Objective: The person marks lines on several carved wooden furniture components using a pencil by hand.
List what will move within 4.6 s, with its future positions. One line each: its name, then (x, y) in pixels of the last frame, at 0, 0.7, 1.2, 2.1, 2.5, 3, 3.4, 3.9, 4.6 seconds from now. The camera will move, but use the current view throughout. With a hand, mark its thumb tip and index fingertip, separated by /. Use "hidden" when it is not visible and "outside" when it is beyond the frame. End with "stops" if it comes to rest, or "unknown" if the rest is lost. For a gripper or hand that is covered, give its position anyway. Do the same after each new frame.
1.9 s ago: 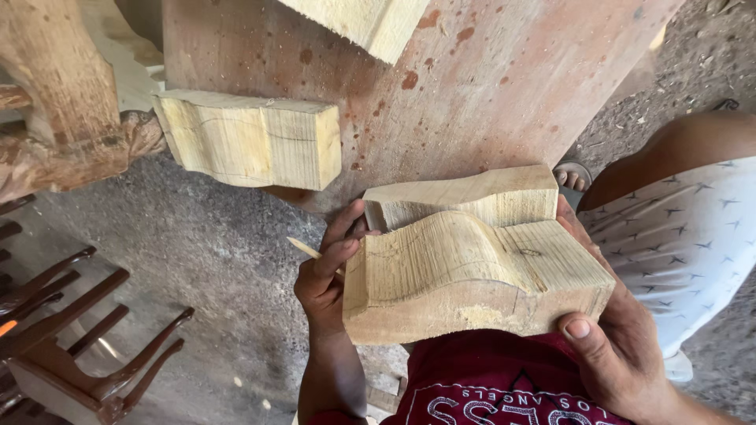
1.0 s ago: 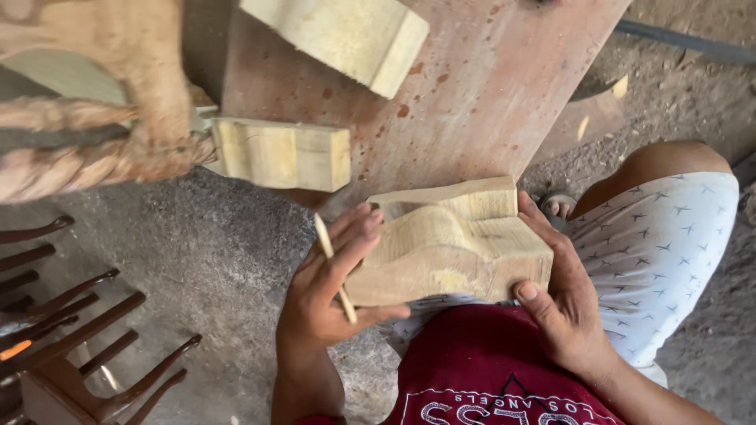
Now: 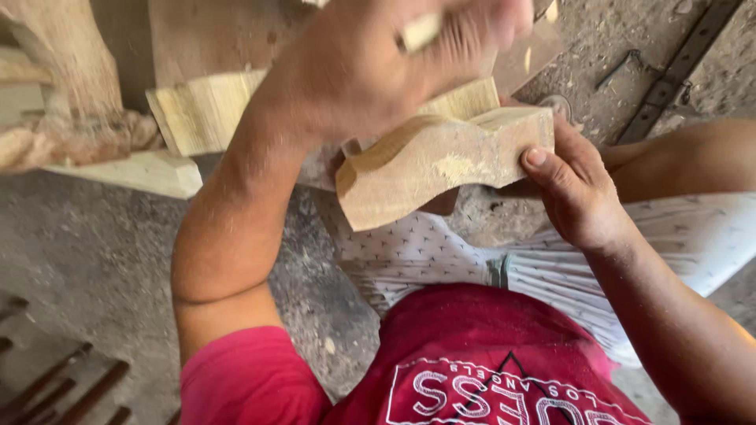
pale wooden pencil: (423, 31) (309, 185) (297, 188) (306, 184) (246, 186) (320, 163) (313, 168) (316, 179) (336, 176)
curved wooden block with pencil marks and a rough patch: (443, 163) (433, 172) (439, 203) (438, 186) (433, 191) (424, 174) (422, 164) (421, 171) (433, 177)
left hand: (510, 41)/(501, 30) (374, 223)/(329, 170) (357, 211)/(330, 184) (360, 207)/(329, 181) (310, 228)/(267, 175) (380, 242)/(345, 134) (384, 215)/(338, 165) (380, 218)/(339, 170) (401, 265)/(356, 159)
right hand: (532, 150)/(507, 106) (525, 170)/(500, 105) (528, 215)/(521, 135) (515, 167)/(501, 142) (511, 190)/(501, 128) (513, 195)/(499, 129) (509, 168)/(504, 106) (514, 169)/(502, 118) (525, 185)/(504, 132)

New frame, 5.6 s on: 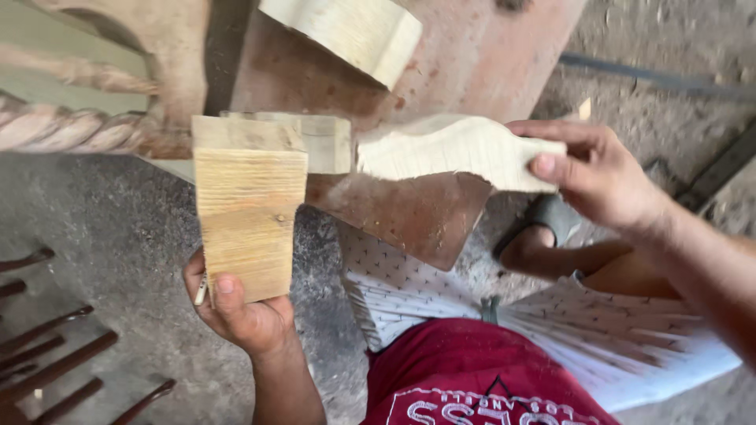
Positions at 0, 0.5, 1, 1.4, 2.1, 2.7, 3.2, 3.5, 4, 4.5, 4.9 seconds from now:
pale wooden pencil: (202, 290) (228, 323) (206, 289) (224, 241) (290, 227) (269, 207) (272, 208) (269, 202) (279, 199) stops
curved wooden block with pencil marks and a rough patch: (248, 210) (280, 256) (279, 248) (312, 232) (373, 233) (369, 227) (376, 233) (371, 229) (383, 231) (376, 231) (377, 235)
curved wooden leg block: (458, 151) (310, 97) stops
curved wooden leg block: hidden outside (493, 101) (428, 180) (372, 189) (375, 186) (378, 190) (378, 186) (395, 187) stops
left hand: (227, 282)/(213, 251) (250, 317)/(242, 287) (234, 293)/(236, 260) (236, 301)/(223, 250) (344, 273)/(303, 229) (334, 271)/(292, 217) (331, 260)/(291, 219) (333, 259)/(291, 215) (344, 260)/(304, 214) (344, 253)/(305, 217) (346, 254)/(306, 220)
right hand: (523, 173)/(497, 144) outside (539, 155)/(560, 78) (479, 207)/(453, 175) (464, 240)/(412, 175) (453, 235)/(425, 190) (455, 244)/(423, 196) (441, 248)/(417, 191) (471, 253)/(445, 178) (458, 234)/(465, 205) (466, 227)/(464, 208)

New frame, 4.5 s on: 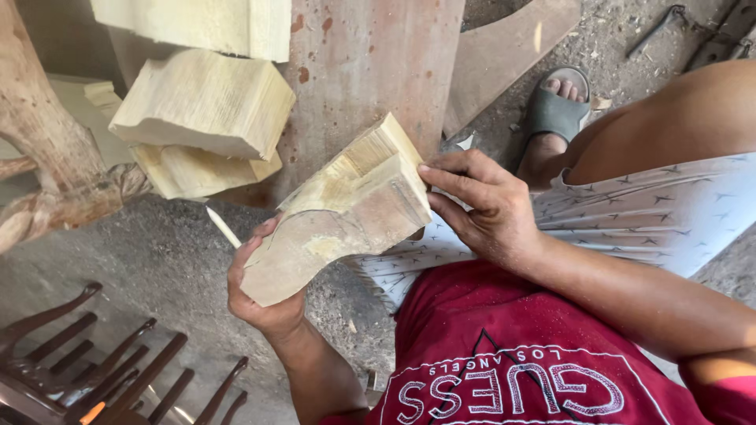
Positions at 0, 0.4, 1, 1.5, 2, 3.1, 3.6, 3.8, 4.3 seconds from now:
pale wooden pencil: (226, 230) (231, 231) (242, 227) (105, 315) hidden hidden (266, 199) (240, 203) (237, 220)
curved wooden block with pencil marks and a rough patch: (337, 230) (341, 233) (353, 225) (325, 224) (327, 204) (366, 216) (388, 208) (387, 206) hidden
left hand: (317, 257)/(258, 239) (319, 257)/(261, 243) (327, 261)/(270, 238) (144, 319)/(104, 287) (326, 131)/(334, 137) (267, 150)/(270, 151) (255, 231)/(265, 201) (245, 254)/(238, 222) (255, 271)/(215, 236)
right hand: (427, 201)/(423, 172) (434, 190)/(423, 174) (445, 202)/(421, 186) (427, 233)/(404, 204) (359, 245)/(323, 234) (373, 275)/(355, 261) (406, 281)/(389, 258) (410, 270)/(375, 257) unknown

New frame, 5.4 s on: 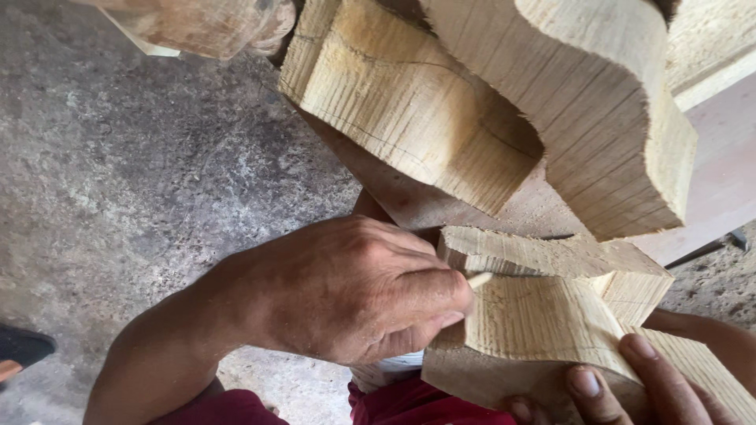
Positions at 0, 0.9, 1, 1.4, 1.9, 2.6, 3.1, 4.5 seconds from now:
pale wooden pencil: (476, 281) (351, 287) (361, 342) (360, 383) outside (418, 277) (533, 414) (387, 343)
curved wooden block with pencil marks and a rough patch: (567, 348) (550, 332) (553, 320) (499, 309) (516, 321) (540, 330) (579, 353) (506, 304)
left hand: (456, 333)/(464, 310) (362, 298)/(367, 294) (362, 357)/(372, 349) (500, 368)/(517, 356) outside/(442, 397) (447, 318)/(448, 288) outside/(537, 406) (398, 358)/(386, 336)
right hand: (563, 370)/(563, 373) (558, 373)/(569, 357) (565, 368)/(559, 348) (560, 326)/(484, 318) (538, 336)/(482, 330) (547, 353)/(514, 364) (568, 358)/(537, 366) (534, 321)/(515, 302)

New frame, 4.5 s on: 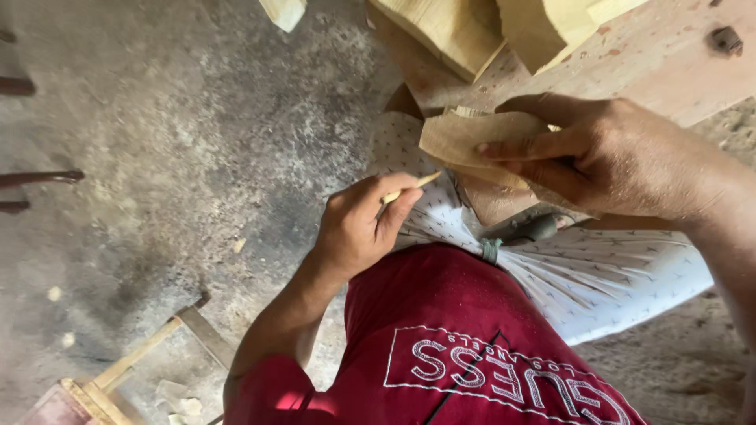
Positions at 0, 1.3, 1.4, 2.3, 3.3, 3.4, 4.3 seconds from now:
pale wooden pencil: (410, 187) (406, 151) (398, 139) (442, 69) outside outside outside
curved wooden block with pencil marks and a rough patch: (502, 151) (504, 148) (502, 146) (753, 63) outside outside outside
curved wooden leg block: (484, 116) (484, 116) (484, 116) (484, 116) outside outside outside
left hand: (416, 199)/(409, 183) (396, 140)/(398, 143) (392, 135)/(392, 136) (471, 189)/(490, 93) outside outside outside
right hand: (523, 176)/(510, 165) (527, 181)/(501, 163) (525, 180)/(501, 161) (739, 93)/outside outside outside outside

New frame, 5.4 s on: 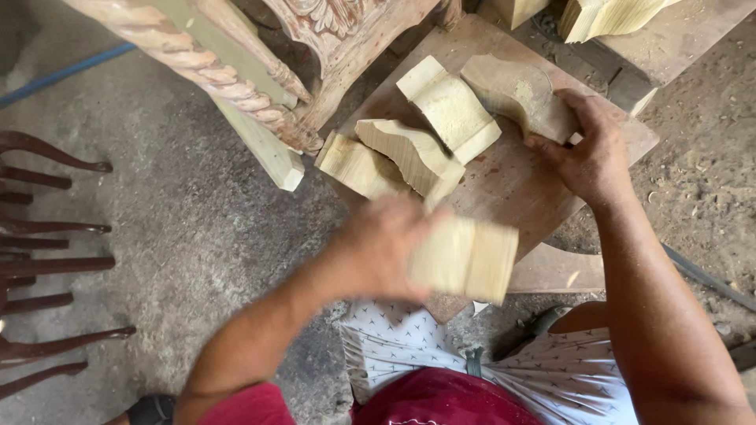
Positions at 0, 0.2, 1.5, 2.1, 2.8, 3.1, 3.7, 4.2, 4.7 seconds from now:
pale wooden pencil: (460, 204) (448, 233) hidden hidden (379, 204) (379, 213) (390, 204) (388, 203) (384, 200)
curved wooden block with pencil marks and a rough patch: (520, 97) (507, 87) hidden (514, 124) hidden hidden hidden hidden hidden
curved wooden leg block: (461, 257) (462, 278) (476, 245) stops
pale curved wooden block: (449, 109) (449, 109) (523, 117) (495, 200) (468, 265) (470, 274) (477, 280) (473, 280) (436, 313)
left hand: (431, 289)/(441, 215) (444, 318)/(451, 247) (453, 275)/(415, 187) (356, 230)/(404, 214) (418, 268)/(416, 225) (412, 267)/(412, 232) (415, 260)/(421, 225) (413, 255)/(421, 220) (407, 255)/(412, 231)
right hand: (531, 139)/(561, 91) (515, 125)/(543, 90) (458, 204)/(517, 146) (539, 239)/(539, 173) (510, 303)/(521, 254) (513, 317)/(524, 261) (504, 318)/(526, 273) (501, 318)/(546, 277) (515, 329)/(532, 285)

